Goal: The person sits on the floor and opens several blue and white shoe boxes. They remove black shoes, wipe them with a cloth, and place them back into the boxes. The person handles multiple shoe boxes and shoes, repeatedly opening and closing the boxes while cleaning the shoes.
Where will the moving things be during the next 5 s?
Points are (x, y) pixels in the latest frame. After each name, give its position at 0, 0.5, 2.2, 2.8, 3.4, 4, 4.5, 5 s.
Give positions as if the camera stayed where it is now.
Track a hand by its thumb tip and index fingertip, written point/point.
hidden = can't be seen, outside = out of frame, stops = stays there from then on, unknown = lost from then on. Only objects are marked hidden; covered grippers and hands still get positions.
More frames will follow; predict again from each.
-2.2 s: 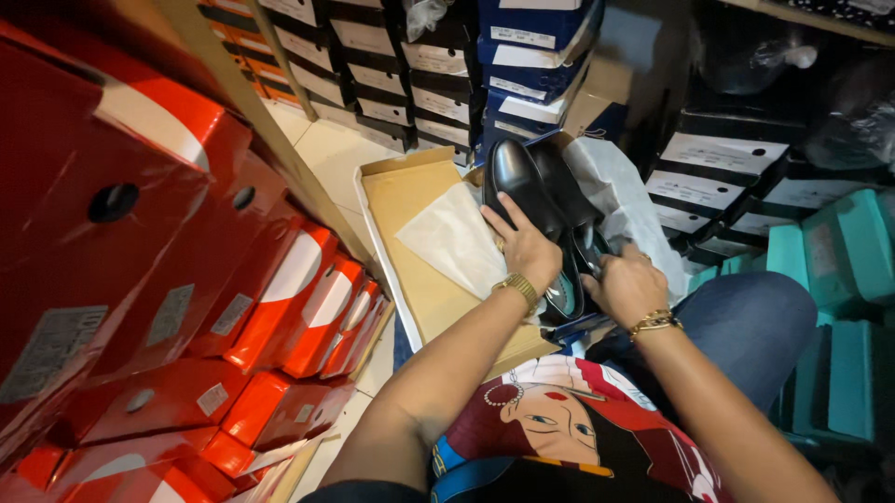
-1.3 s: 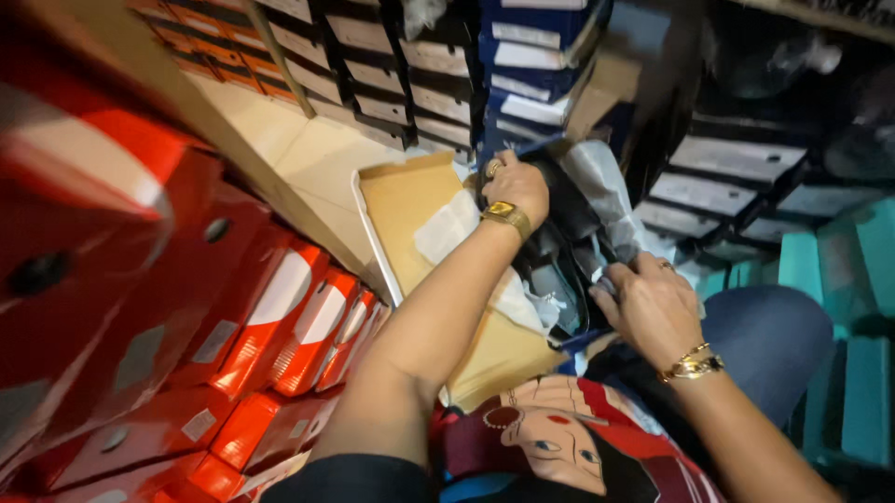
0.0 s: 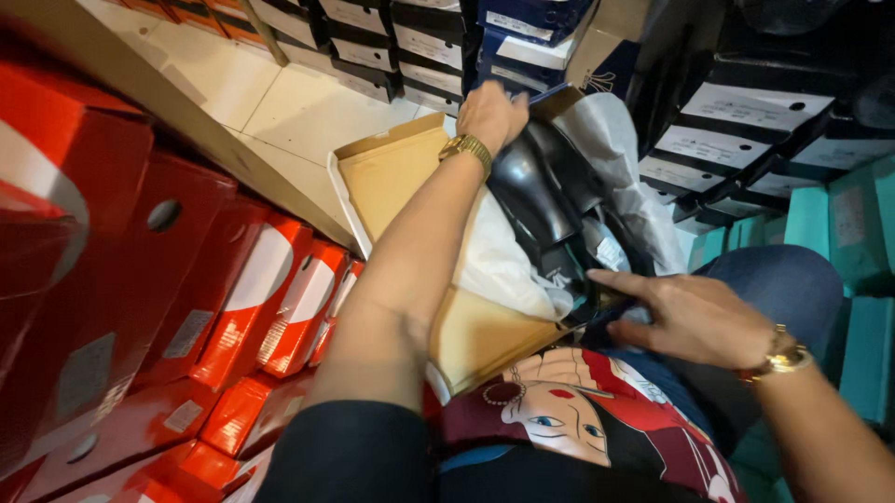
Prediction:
blue and white shoe box: (496, 238) (499, 238) (511, 246) (518, 247) (511, 250) (557, 224) (579, 218) (606, 228)
white tissue paper: (622, 168) (622, 168) (622, 168) (712, 180) (606, 250) (592, 214) hidden hidden
left hand: (528, 103)/(506, 115) (532, 115)/(511, 135) (574, 161)/(534, 137) (446, 265)/(371, 211) (425, 282)/(416, 263) (518, 290)/(491, 228) (566, 128)/(556, 88) (557, 138)/(523, 161)
right hand: (611, 338)/(595, 282) (580, 353)/(589, 323) (867, 235)/outside (672, 224)/(675, 208) (541, 316)/(536, 264) (549, 199)/(526, 184) (683, 302)/(723, 265) (732, 234)/(733, 223)

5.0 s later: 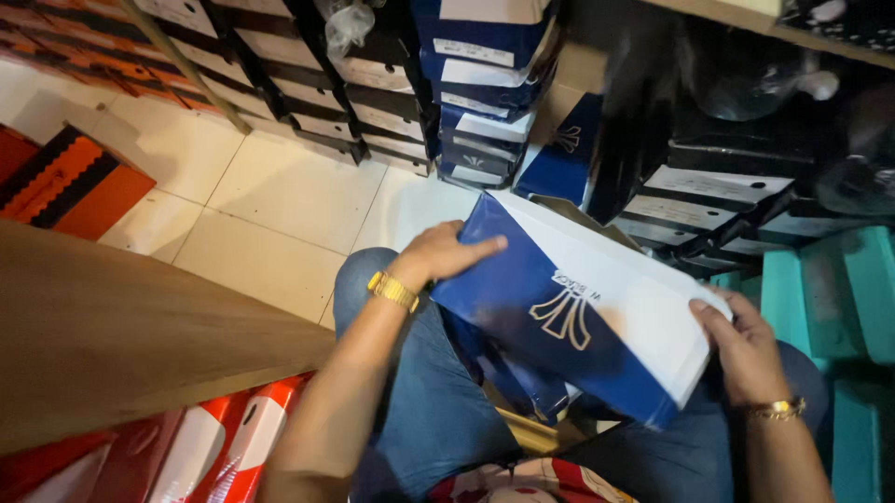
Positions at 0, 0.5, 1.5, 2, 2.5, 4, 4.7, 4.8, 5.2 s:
blue and white shoe box: (573, 307) (580, 319) (555, 330) (557, 319) (562, 318) (584, 275) (578, 296) (579, 302) (585, 294)
left hand: (509, 246)/(481, 255) (592, 277)/(586, 232) (558, 254)/(541, 242) (551, 245)/(542, 234) (561, 249)/(525, 247) (581, 218)/(540, 229) (603, 240)/(575, 261) (611, 252)/(591, 271) (617, 260)/(587, 271)
right hand: (699, 314)/(700, 299) (696, 324)/(699, 296) (616, 320)/(625, 299) (613, 315)/(622, 304) (621, 295)/(629, 318) (599, 365)/(621, 270) (584, 379)/(616, 283) (587, 378)/(620, 281) (580, 374)/(628, 282)

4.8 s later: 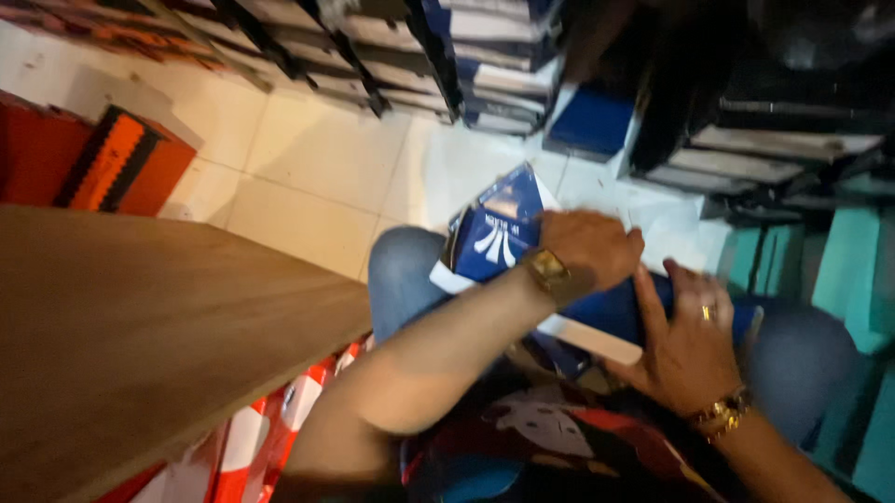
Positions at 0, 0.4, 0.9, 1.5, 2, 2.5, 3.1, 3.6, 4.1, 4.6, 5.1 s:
blue and white shoe box: (594, 300) (601, 293) (635, 249) (597, 250) (603, 190) (619, 94) (616, 113) (627, 77) stops
blue and white shoe box: (557, 352) (557, 352) (557, 352) (557, 352) (557, 352) (557, 352) (557, 352) (545, 268) (556, 289) (555, 286) (545, 290)
left hand: (636, 243)/(618, 255) (644, 250)/(613, 256) (524, 139)/(535, 97) (546, 302)/(504, 266) (511, 199)/(511, 198) (530, 250)/(519, 222) (540, 253)/(521, 220) (517, 253)/(494, 206) (511, 215)/(492, 189) (574, 239)/(562, 204) (602, 289)/(588, 277)
right hand: (604, 365)/(644, 275) (597, 360)/(653, 275) (685, 300)/(736, 240) (639, 316)/(610, 307) (621, 218)/(658, 234) (652, 114)/(647, 120) (673, 142)/(648, 132) (594, 248)/(598, 265) (587, 311)/(610, 296) (585, 303)/(606, 286) (600, 298)/(598, 289)

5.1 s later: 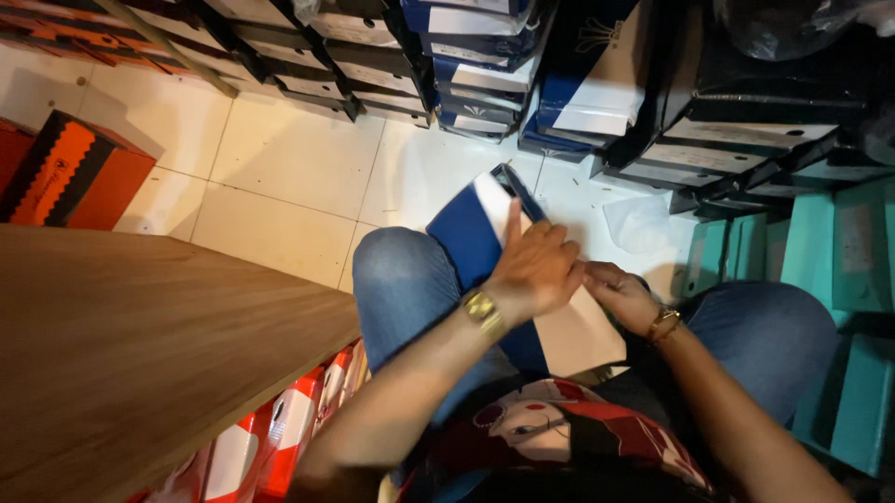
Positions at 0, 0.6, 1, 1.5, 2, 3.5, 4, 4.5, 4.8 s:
blue and white shoe box: (529, 279) (507, 275) (509, 278) (509, 276) (507, 278) (527, 280) stops
black leather shoe: hidden hidden hidden (524, 276) (527, 268) (779, 158) (760, 247) (703, 265) (697, 272)
grey wiping cloth: hidden hidden hidden hidden hidden outside outside (715, 191) (715, 185)
white tissue paper: hidden (510, 248) (509, 253) (483, 241) stops
left hand: (587, 274)/(571, 264) (526, 333)/(509, 326) (521, 335)/(505, 328) (543, 348)/(520, 336) (559, 362)/(524, 342) (615, 304)/(570, 223) (595, 316)/(576, 213) (562, 324)/(546, 233) (564, 318)/(545, 225)
right hand: (582, 285)/(578, 277) (542, 273)/(565, 227) (539, 278)/(540, 262) (579, 285)/(582, 283) (548, 329)/(558, 279) outside outside (704, 239)/(702, 201) (690, 242)/(693, 207)

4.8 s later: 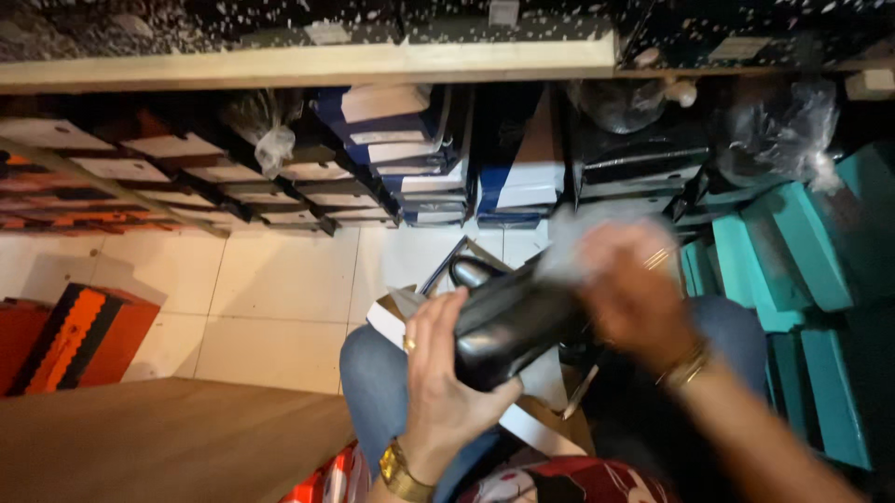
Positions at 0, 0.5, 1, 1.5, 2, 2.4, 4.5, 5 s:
black leather shoe: (524, 319) (543, 225) (486, 207) (464, 308) (410, 276) (415, 318) (389, 342) (473, 290)
grey wiping cloth: (573, 245) (552, 331) (535, 262) (502, 236) (525, 306) (441, 220) hidden hidden
left hand: (506, 375)/(465, 300) (490, 338)/(457, 284) (469, 326)/(474, 296) (482, 307)/(510, 288) (430, 271)/(434, 266) (466, 289)/(443, 242) (379, 388)/(402, 379) (497, 322)/(466, 261)
right hand: (592, 288)/(583, 260) (530, 334)/(541, 291) (535, 314)/(557, 268) (515, 260)/(517, 218) (560, 356)/(548, 298) (470, 228)/(461, 163) (860, 316)/(849, 308) (543, 397)/(559, 308)

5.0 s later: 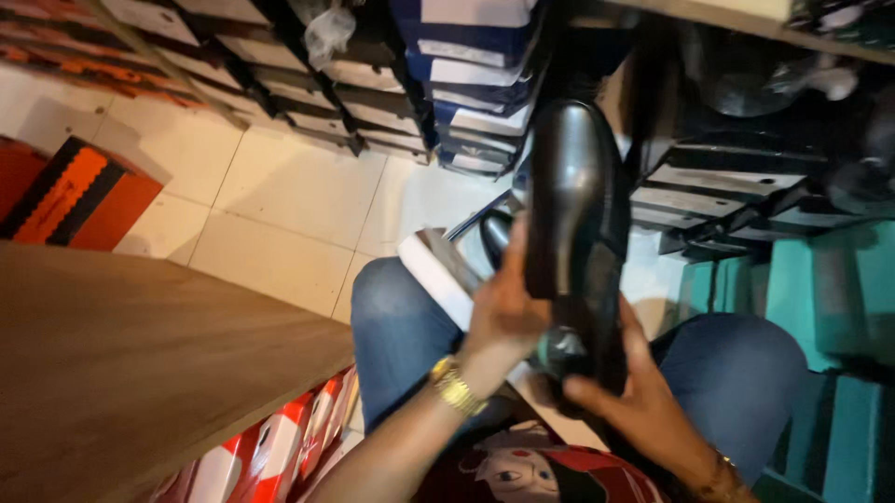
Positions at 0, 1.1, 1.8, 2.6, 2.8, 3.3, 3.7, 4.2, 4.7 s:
blue and white shoe box: (468, 279) (468, 279) (468, 279) (468, 279) (468, 279) (468, 279) (530, 302) (523, 292) (570, 262)
black leather shoe: (576, 251) (645, 311) (629, 314) (578, 279) (557, 292) (553, 307) (557, 344) (573, 324) hidden
black leather shoe: (496, 235) (536, 269) (524, 265) (487, 232) (475, 263) (466, 264) (485, 266) (478, 265) (471, 288)
white tissue paper: (556, 324) (556, 324) (556, 324) (556, 324) (556, 324) (556, 324) (543, 288) (527, 247) (566, 233)
left hand: (541, 290)/(522, 216) (567, 300)/(486, 263) (533, 285)/(527, 300) (475, 255)/(482, 252) (470, 288)/(473, 278) (456, 289)/(474, 289) (474, 288)/(479, 275) (471, 292)/(474, 267) (452, 306)/(451, 269)
right hand: (572, 381)/(609, 292) (690, 404)/(662, 375) (670, 395)/(645, 360) (633, 329)/(612, 303) (585, 332)/(580, 300) (578, 345)/(585, 310) (588, 350)/(571, 354) (600, 333)/(591, 323) (606, 295)/(638, 262)

